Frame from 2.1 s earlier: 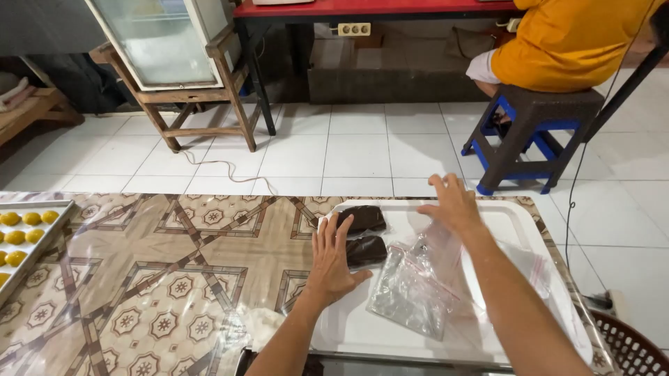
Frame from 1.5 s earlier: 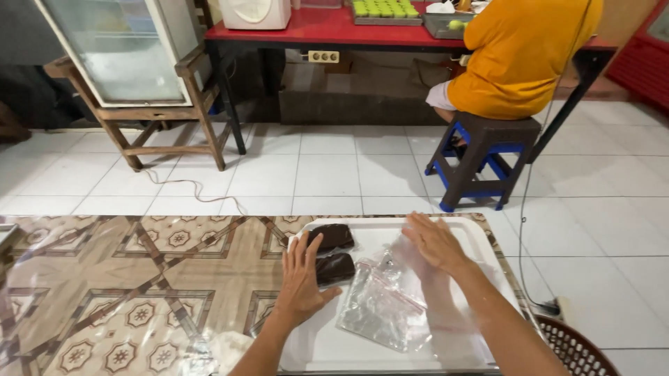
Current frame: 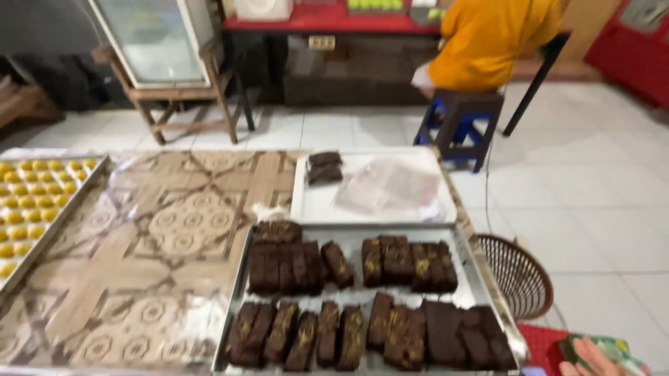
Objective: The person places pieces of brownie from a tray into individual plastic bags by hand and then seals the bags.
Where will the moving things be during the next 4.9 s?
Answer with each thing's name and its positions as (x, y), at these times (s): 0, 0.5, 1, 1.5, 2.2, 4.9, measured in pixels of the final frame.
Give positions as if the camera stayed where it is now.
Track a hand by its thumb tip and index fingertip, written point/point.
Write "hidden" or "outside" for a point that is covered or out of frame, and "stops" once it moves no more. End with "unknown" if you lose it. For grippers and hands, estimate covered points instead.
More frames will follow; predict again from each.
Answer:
stack of clear plastic bags: (388, 188) (388, 188) (388, 188) (379, 197) (379, 194) (155, 294)
right hand: (547, 335)/(549, 331) (505, 323)/(507, 313) (409, 212)/(404, 191) (417, 199)/(414, 200) (384, 203)/(392, 191) (434, 222)/(424, 216)

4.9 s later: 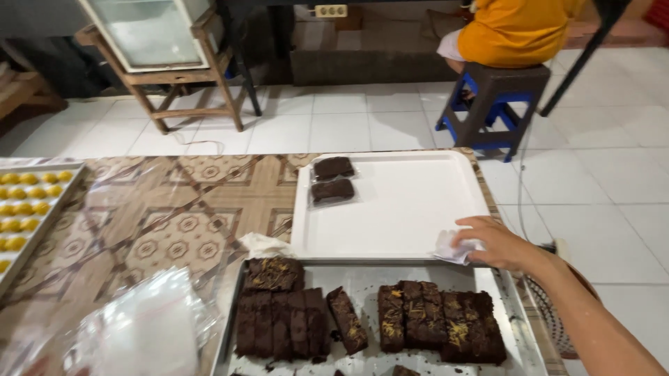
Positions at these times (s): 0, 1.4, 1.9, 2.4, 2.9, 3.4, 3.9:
stack of clear plastic bags: (141, 329) (152, 337) stops
small white paper: (455, 247) (205, 307) (211, 303) (211, 300) (205, 308) stops
left hand: (73, 354)/(47, 332) (207, 312)/(205, 320) (231, 297)/(204, 314) (239, 298)/(218, 300) (220, 272)/(223, 247) (242, 257)/(249, 239) (221, 238)/(227, 245)
right hand: (472, 257)/(458, 247) (321, 272)/(309, 267) (239, 353)/(220, 364) (229, 340)/(236, 345) (233, 297)/(228, 290) (283, 267)/(277, 260) (324, 288)/(309, 264)

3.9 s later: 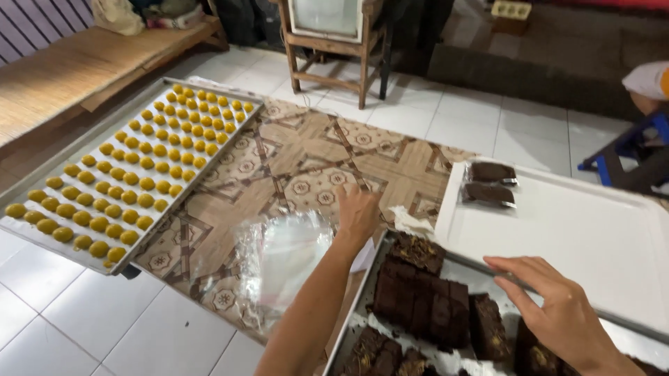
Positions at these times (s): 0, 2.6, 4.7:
left hand: (370, 203)/(373, 212) outside outside
right hand: (499, 290)/(486, 261) outside outside

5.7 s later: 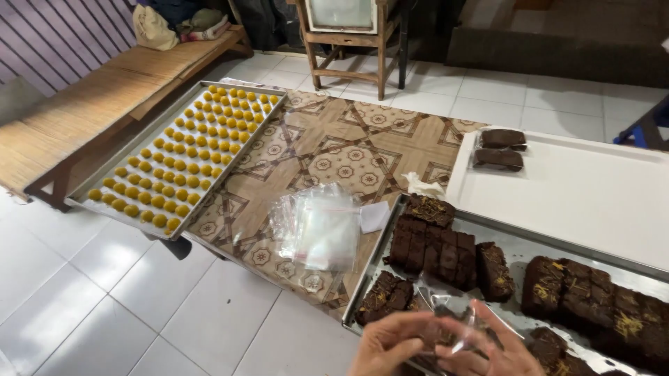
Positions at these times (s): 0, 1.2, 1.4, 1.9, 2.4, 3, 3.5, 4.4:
single clear plastic bag: (447, 326) (416, 335) (418, 334) (424, 331) (389, 324) (381, 315) (383, 313) (393, 315)
left hand: (420, 338)/(427, 307) (391, 307)/(400, 289) (400, 305)/(406, 289) (380, 291)/(391, 283) (348, 284)/(357, 276) (333, 279)/(351, 277) (335, 277)/(354, 277) (346, 275)/(367, 275)
right hand: (493, 360)/(474, 305) (406, 353)/(398, 313) (403, 364)/(407, 308) outside/(439, 357) (637, 361)/(640, 329) (649, 369)/outside (649, 371)/outside (655, 348)/outside

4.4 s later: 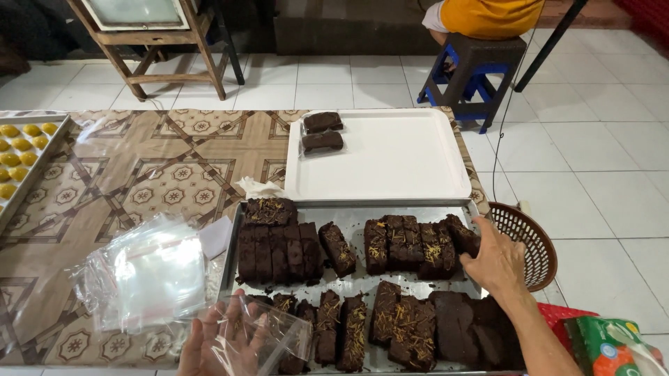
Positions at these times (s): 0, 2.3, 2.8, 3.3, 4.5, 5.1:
single clear plastic bag: (261, 334) hidden hidden (280, 301) (306, 310) (323, 263)
brownie slice: (462, 235) (463, 246) (463, 246) (463, 246) (464, 222) (498, 222)
right hand: (462, 258)/(475, 218) (523, 244)/(527, 226) (529, 212)/(544, 203) (458, 281)/(470, 222) (467, 232)/(483, 226) (515, 245)/(526, 229)

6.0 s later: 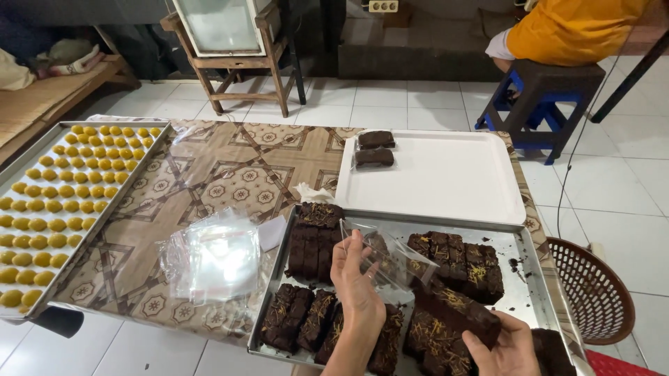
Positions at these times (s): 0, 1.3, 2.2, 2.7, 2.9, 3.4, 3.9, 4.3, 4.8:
single clear plastic bag: (389, 259) (415, 263) (414, 258) (416, 261) (414, 262) (417, 269) (404, 300) (376, 322) (380, 312)
brownie slice: (457, 311) (455, 304) (452, 302) (456, 302) (459, 304) (456, 307) (449, 309) (428, 317) (423, 314)
left hand: (354, 234)/(357, 245) (362, 245)/(378, 224) (379, 257)/(371, 245) (375, 254)/(374, 263) (374, 254)/(373, 257) (382, 260)/(378, 265) (394, 273)/(398, 254) (374, 288)/(397, 282) (372, 277)/(411, 282)
right hand: (465, 335)/(487, 317) (459, 328)/(485, 312) (467, 324)/(482, 315) (473, 322)/(487, 316) (478, 322)/(492, 313) (476, 324)/(488, 311) (472, 319)/(477, 307) (454, 321)/(455, 309) (450, 315)/(446, 300)

